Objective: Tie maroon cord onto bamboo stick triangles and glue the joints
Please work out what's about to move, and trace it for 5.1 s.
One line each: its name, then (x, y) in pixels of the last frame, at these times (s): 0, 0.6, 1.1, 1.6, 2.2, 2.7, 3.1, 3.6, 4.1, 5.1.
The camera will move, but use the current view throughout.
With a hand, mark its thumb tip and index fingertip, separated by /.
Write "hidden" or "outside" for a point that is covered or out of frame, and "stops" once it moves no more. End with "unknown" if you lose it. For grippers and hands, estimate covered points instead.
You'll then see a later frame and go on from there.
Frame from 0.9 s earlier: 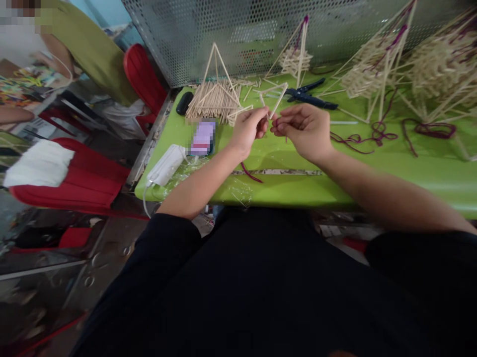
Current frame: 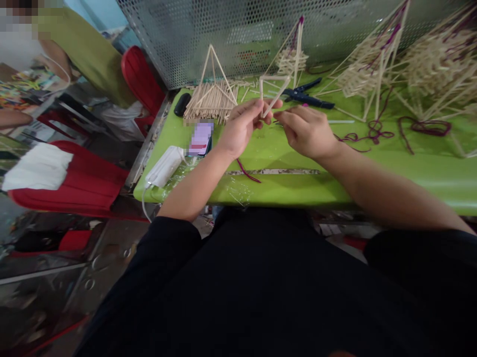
small bamboo stick triangle: (272, 91) (284, 101) (273, 90) (284, 103) (275, 92) (280, 101) (269, 91) (234, 78) (258, 84) (287, 115)
short maroon cord: (278, 123) (273, 131) (275, 128) (274, 132) (282, 128) hidden hidden hidden hidden (286, 136)
left hand: (262, 89)/(267, 118) (279, 102)/(275, 124) (264, 92)/(267, 115) (275, 106)/(275, 126) (262, 98)/(270, 111) (268, 106)/(271, 117) (261, 96)/(266, 108) (225, 70)/(238, 90) (247, 85)/(259, 102) (280, 117)/(282, 131)
right hand: (283, 125)/(268, 119) (273, 136)/(265, 130) (278, 132)/(269, 131) (274, 136)/(270, 134) (280, 119)/(283, 114) (294, 107)/(293, 110) (401, 39)/(385, 54) unknown

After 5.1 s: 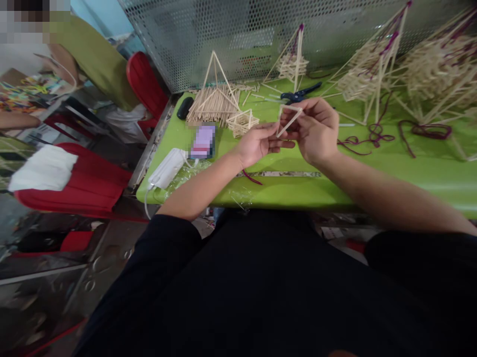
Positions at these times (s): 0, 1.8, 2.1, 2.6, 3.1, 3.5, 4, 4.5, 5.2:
small bamboo stick triangle: (288, 118) (263, 98) (264, 97) (272, 105) (276, 111) (266, 107) (255, 101) (256, 98) (250, 95)
short maroon cord: (287, 139) (280, 140) (292, 136) (283, 132) (281, 134) (279, 141) (275, 139) (276, 137) (274, 135)
left hand: (281, 120)/(283, 134) (251, 107)/(264, 113) (252, 106)/(264, 115) (265, 110)/(267, 125) (270, 116)/(270, 129) (261, 109)/(263, 123) (253, 106)/(258, 117) (251, 106)/(259, 112) (250, 102)/(253, 114)
right hand: (295, 111)/(295, 111) (275, 140)/(273, 141) (291, 117)/(286, 118) (325, 90)/(290, 101) (312, 99)/(277, 109) (295, 107)/(290, 106) (293, 110)/(298, 118) (304, 98)/(311, 125) (293, 124)/(296, 123)

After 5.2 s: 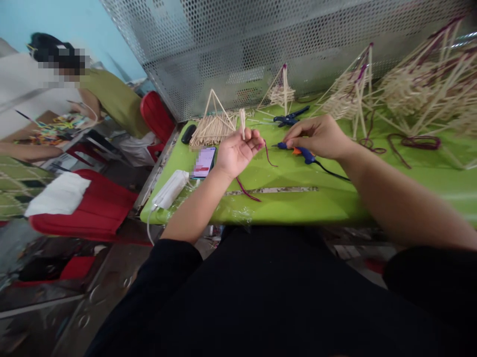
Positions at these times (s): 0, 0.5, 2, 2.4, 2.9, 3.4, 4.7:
small bamboo stick triangle: (242, 123) (241, 123) (260, 129) (268, 134) (272, 137) (275, 144) (272, 156)
short maroon cord: (267, 155) (267, 154) (285, 151) (285, 163) (284, 160) (281, 153) (288, 159)
left hand: (243, 128)/(246, 138) (242, 128)/(245, 137) (256, 132)/(258, 143) (266, 137)/(267, 145) (272, 142)/(272, 149) (272, 146)/(274, 144) (273, 153)/(274, 154)
right hand: (283, 145)/(287, 143) (308, 122)/(318, 138) (275, 133)/(282, 143) (270, 138)/(275, 145) (267, 145)/(273, 147) (269, 148)/(274, 152) (264, 153)/(274, 160)

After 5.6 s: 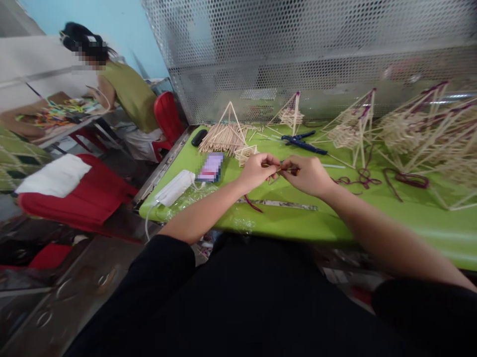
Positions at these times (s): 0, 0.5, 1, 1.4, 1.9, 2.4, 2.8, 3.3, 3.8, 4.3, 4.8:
left hand: (279, 168)/(278, 165) (279, 168)/(277, 166) (276, 170)/(279, 169) (276, 177)/(280, 174) (283, 173)/(279, 176) (278, 165)/(277, 165) (280, 167)/(276, 167) (278, 165)/(274, 165) (281, 166)/(271, 163) (281, 166)/(275, 168) (281, 163)/(277, 165)

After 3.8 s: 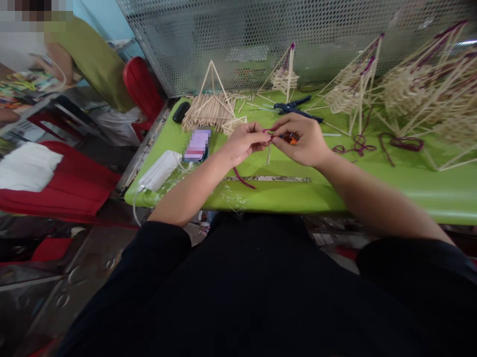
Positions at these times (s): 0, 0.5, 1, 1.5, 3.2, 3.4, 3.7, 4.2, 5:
small bamboo stick triangle: (268, 149) (268, 146) (268, 145) (272, 146) (269, 148) (264, 147) (259, 153) (257, 152) (261, 151)
short maroon cord: (269, 134) (272, 136) (273, 132) (273, 133) (269, 136) (269, 139) (267, 140) (280, 136) (270, 141)
left hand: (272, 138)/(261, 135) (272, 138)/(266, 140) (272, 134)/(268, 137) (279, 131)/(266, 134) (267, 130)/(259, 130) (268, 133)/(261, 131) (268, 134)/(261, 132) (266, 131)/(262, 126) (266, 128)/(262, 125)
right hand: (273, 141)/(273, 140) (271, 141)/(277, 143) (270, 136)/(270, 133) (273, 138)/(274, 135) (268, 142)/(270, 131) (266, 146)/(270, 135) (265, 149)/(266, 131) (277, 137)/(282, 134) (263, 149)/(273, 154)

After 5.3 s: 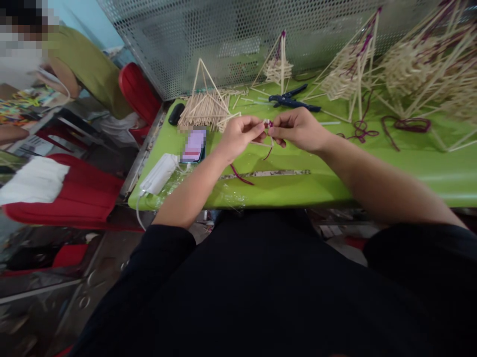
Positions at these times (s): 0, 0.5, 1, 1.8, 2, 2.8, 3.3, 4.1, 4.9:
small bamboo stick triangle: (263, 141) (263, 133) (264, 131) (263, 132) (264, 132) (263, 133) (259, 128) (263, 133) (268, 137)
left hand: (268, 123)/(264, 128) (265, 120)/(263, 125) (269, 122)/(263, 127) (270, 127)/(260, 127) (271, 129)/(258, 128) (270, 129)/(257, 128) (270, 127)/(254, 127) (265, 132)/(253, 139) (266, 138)/(250, 147)
right hand: (264, 133)/(274, 138) (270, 128)/(277, 136) (272, 129)/(283, 135) (271, 129)/(276, 127) (271, 132)/(269, 126) (265, 132)/(276, 133) (263, 129)/(274, 130) (268, 137)/(271, 133) (269, 144)/(271, 143)

